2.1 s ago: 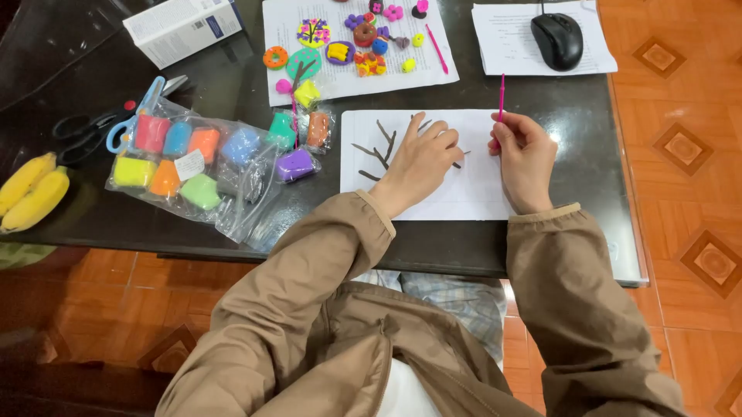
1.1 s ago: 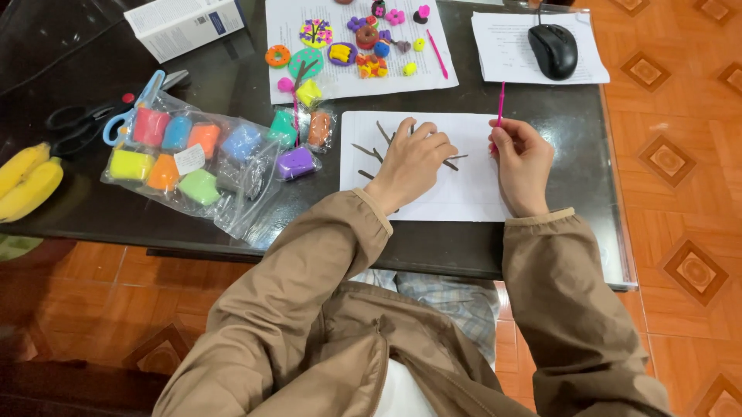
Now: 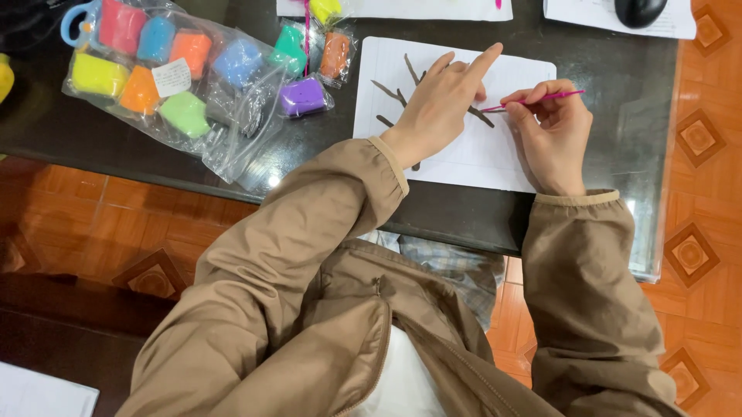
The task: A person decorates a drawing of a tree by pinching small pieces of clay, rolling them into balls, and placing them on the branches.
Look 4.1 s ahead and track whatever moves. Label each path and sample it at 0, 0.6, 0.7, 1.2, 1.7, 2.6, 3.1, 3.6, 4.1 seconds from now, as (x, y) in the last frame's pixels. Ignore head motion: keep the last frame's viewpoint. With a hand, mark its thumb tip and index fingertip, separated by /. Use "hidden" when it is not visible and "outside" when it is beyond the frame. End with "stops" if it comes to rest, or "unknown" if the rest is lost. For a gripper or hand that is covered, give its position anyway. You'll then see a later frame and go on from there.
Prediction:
pink plastic sculpting tool: (532, 101) (529, 100) (531, 99) (540, 100) (581, 88) (589, 89) (592, 87) (596, 85) (604, 82)
left hand: (446, 101)/(498, 48) (448, 100)/(498, 50) (455, 101)/(499, 51) (473, 100)/(500, 54) (482, 110)/(486, 114) (481, 111)/(489, 125) (485, 110)/(496, 119) (461, 82)/(495, 73) (470, 95)/(517, 92)
right hand: (511, 105)/(532, 101) (507, 107)/(530, 101) (511, 105)/(531, 99) (518, 105)/(541, 101) (554, 85)/(583, 87) (559, 84)/(593, 86) (563, 83)/(595, 85) (571, 84)/(589, 82) (579, 82)/(588, 73)

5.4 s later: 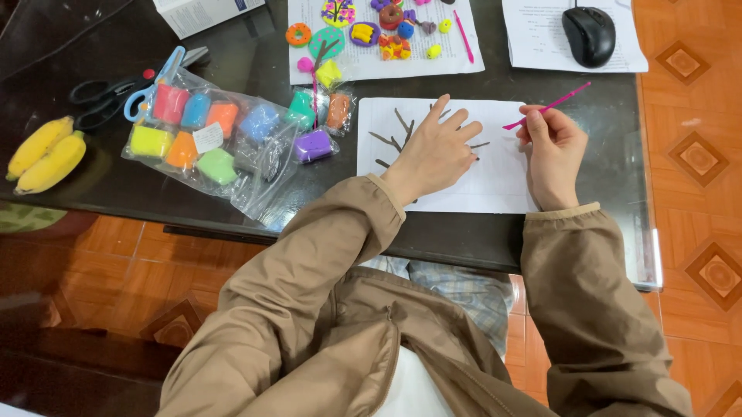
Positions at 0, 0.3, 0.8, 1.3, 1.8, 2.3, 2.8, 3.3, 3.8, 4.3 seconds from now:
pink plastic sculpting tool: (547, 107) (545, 107) (548, 108) (558, 106) (488, 117) (478, 121) (481, 122) (492, 117) (489, 110) (496, 110)
left hand: (476, 158)/(461, 156) (477, 150)/(462, 157) (474, 160)/(476, 153) (472, 117)/(477, 116) (446, 112)/(450, 110) (442, 95)/(447, 96) (442, 102)/(447, 104) (441, 96)/(443, 98) (445, 100)/(447, 104) (467, 144)/(470, 150)
right hand: (531, 112)/(520, 109) (530, 111)/(519, 111) (534, 110)/(523, 111) (549, 108)/(530, 113) (483, 148)/(493, 144) (476, 149)/(488, 148) (485, 147)/(489, 150) (488, 149)/(492, 147) (486, 145)/(498, 138) (494, 146)/(498, 138)

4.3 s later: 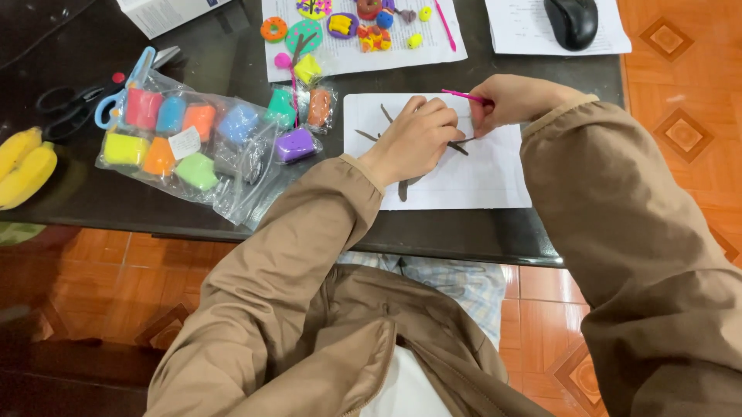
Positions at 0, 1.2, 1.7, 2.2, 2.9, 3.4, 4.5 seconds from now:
pink plastic sculpting tool: (479, 100) (546, 102) (497, 127) stops
left hand: (450, 137)/(454, 142) (451, 134)/(467, 143) (436, 123)/(450, 136) (445, 129)/(451, 140) stops
right hand: (478, 137)/(483, 128) (542, 104)/(526, 110) (476, 129)/(491, 129) (474, 129)/(487, 133) (480, 128)/(494, 128) stops

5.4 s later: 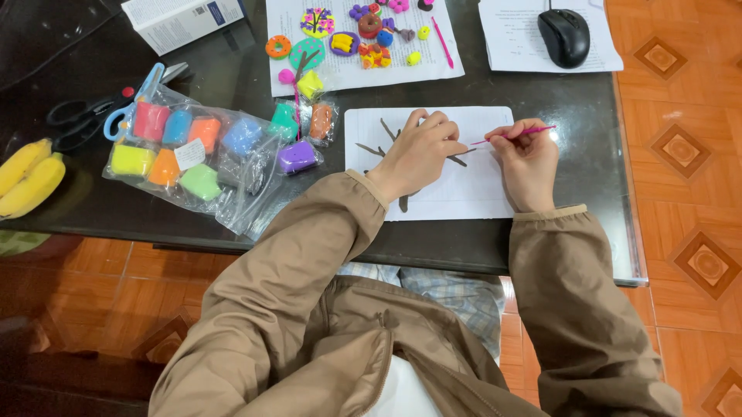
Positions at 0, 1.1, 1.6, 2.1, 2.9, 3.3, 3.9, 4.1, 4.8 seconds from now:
pink plastic sculpting tool: (514, 136) (520, 134) (522, 132) (528, 131) (513, 136) (507, 137) (509, 136) (505, 137) (498, 139)
right hand: (494, 136)/(511, 136) (498, 133)/(516, 135) (500, 132)/(519, 133) (510, 128)/(527, 130) (491, 138)/(510, 135) (488, 142)/(505, 137) (490, 141)/(508, 135) (487, 142)/(504, 138) (483, 142)/(497, 140)

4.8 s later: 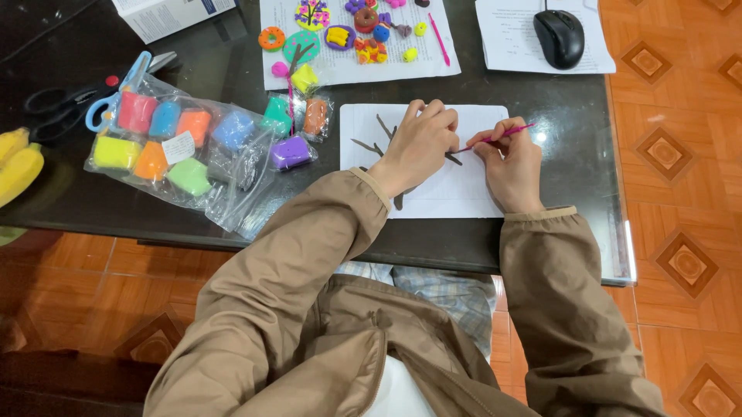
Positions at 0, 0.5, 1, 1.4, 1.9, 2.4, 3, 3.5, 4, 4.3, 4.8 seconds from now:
pink plastic sculpting tool: (495, 138) (497, 138) (501, 137) (499, 137) (499, 139) (491, 139) (485, 141) (485, 141) (549, 121) (536, 132) (536, 132)
left hand: (447, 144)/(454, 151) (448, 143)/(455, 151) (447, 143)/(455, 150) (440, 135)/(452, 137) (437, 139)/(448, 142) (434, 140)/(440, 146) (437, 142)/(440, 147) (436, 142)/(440, 148) (369, 147)/(392, 138) (348, 205)/(367, 203) (351, 217)/(369, 207)
right hand: (479, 141)/(494, 139) (477, 143)/(494, 141) (481, 142)/(498, 139) (479, 143)/(495, 140) (476, 143)/(494, 142) (468, 144)/(487, 141) (461, 149)/(477, 144) (460, 150)/(479, 145) (546, 130)/(543, 131) (506, 161)/(508, 147) (486, 195)/(515, 177)

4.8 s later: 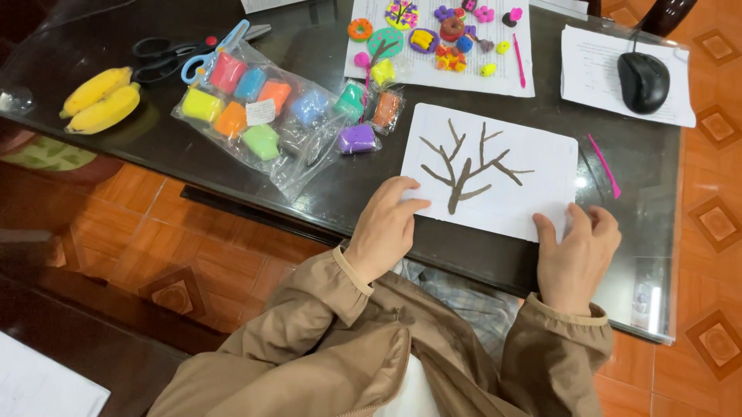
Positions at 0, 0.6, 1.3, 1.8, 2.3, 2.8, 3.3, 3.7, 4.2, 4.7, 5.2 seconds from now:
pink plastic sculpting tool: (604, 166) (604, 166) (604, 166) (604, 166) (604, 166) (604, 166) (604, 166) (606, 162) (526, 114) (512, 113) (503, 112)
white paper with brown clay tree: (488, 174) (502, 169) (539, 165) (512, 172) (494, 173) stops
left hand: (406, 210)/(425, 204) (399, 186)/(407, 158) (424, 169)/(430, 145) (414, 176)/(414, 150) (443, 191)/(449, 186) (439, 188)/(445, 183) (438, 190)/(443, 186) (443, 187)/(449, 182) (463, 139)/(465, 134) (472, 144)/(476, 143) (472, 148)/(473, 149)
right hand: (541, 219)/(574, 207) (569, 212)/(576, 214) (603, 216)/(595, 224) (583, 215)/(591, 216) (508, 173)/(495, 160) (497, 169)/(490, 161) (516, 160)/(509, 144) (622, 175)/(610, 180) (511, 126)/(509, 119) (501, 127)/(499, 106) (488, 128)/(493, 114)

